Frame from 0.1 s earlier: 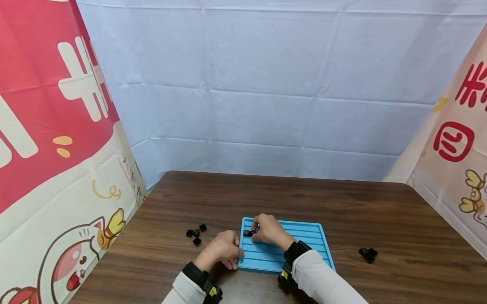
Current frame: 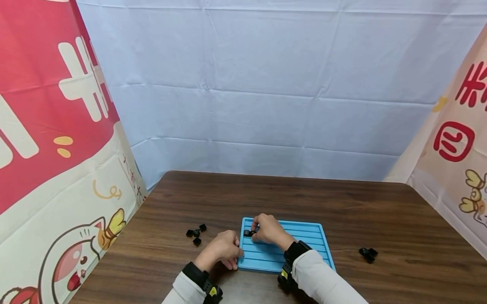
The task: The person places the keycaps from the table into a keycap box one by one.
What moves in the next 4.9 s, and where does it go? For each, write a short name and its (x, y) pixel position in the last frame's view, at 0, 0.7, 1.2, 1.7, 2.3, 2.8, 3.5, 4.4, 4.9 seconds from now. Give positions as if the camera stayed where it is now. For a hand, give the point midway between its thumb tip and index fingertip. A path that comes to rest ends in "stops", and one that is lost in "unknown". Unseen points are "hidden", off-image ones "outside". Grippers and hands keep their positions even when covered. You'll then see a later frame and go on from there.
right hand: (258, 235) (263, 234) (269, 229) (274, 230) (290, 230) (308, 232) (329, 235) (353, 242) unknown

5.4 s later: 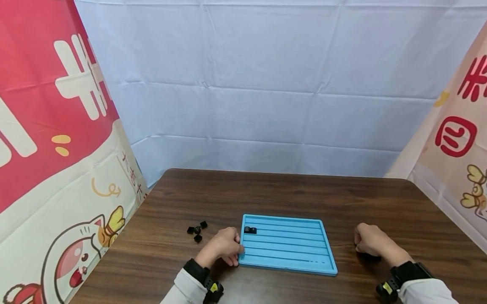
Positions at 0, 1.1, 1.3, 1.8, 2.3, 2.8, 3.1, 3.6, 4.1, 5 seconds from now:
black keycap: hidden hidden hidden hidden (355, 226) (348, 224) (346, 224) (342, 222) (340, 221) (337, 221)
right hand: (364, 245) (359, 240) (359, 238) (362, 226) (356, 228) (349, 225) (345, 224) (343, 223) stops

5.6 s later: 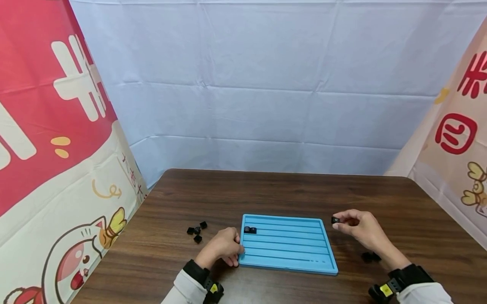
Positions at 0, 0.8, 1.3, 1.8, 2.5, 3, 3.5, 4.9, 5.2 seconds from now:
black keycap: (336, 220) (330, 223) (319, 224) (302, 225) (288, 227) (276, 229) (266, 229) (259, 230) (259, 230)
right hand: (339, 221) (334, 223) (323, 225) (308, 227) (294, 228) (283, 230) (270, 230) (264, 232) (264, 232)

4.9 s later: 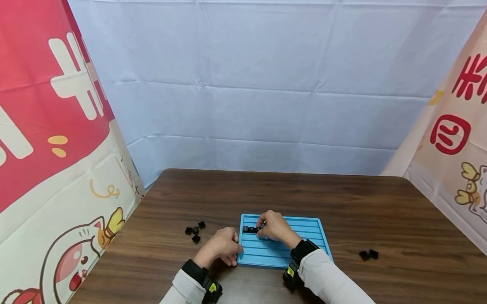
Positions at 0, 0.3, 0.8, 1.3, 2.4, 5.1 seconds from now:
right hand: (263, 232) (263, 232) (264, 230) (272, 230) (293, 236) unknown

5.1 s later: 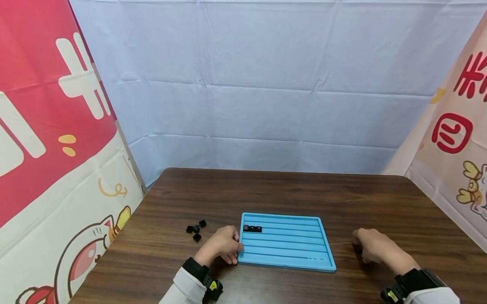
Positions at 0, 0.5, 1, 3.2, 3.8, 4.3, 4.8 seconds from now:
black keycap: hidden hidden hidden (342, 231) (338, 233) (334, 230) (331, 228)

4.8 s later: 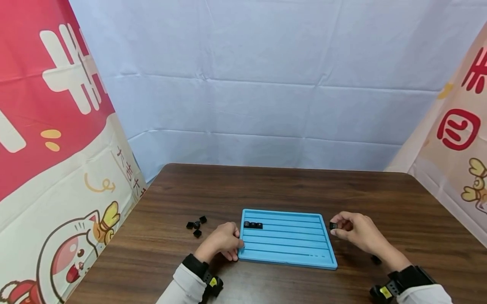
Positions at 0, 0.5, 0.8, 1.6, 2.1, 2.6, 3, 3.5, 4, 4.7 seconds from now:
black keycap: (333, 225) (333, 226) (328, 225) (309, 224) (293, 224) (284, 225) (280, 227) (270, 226) (266, 225) (264, 226)
right hand: (336, 227) (337, 228) (332, 226) (314, 225) (298, 226) (290, 226) (286, 228) (276, 227) (272, 227) (269, 227)

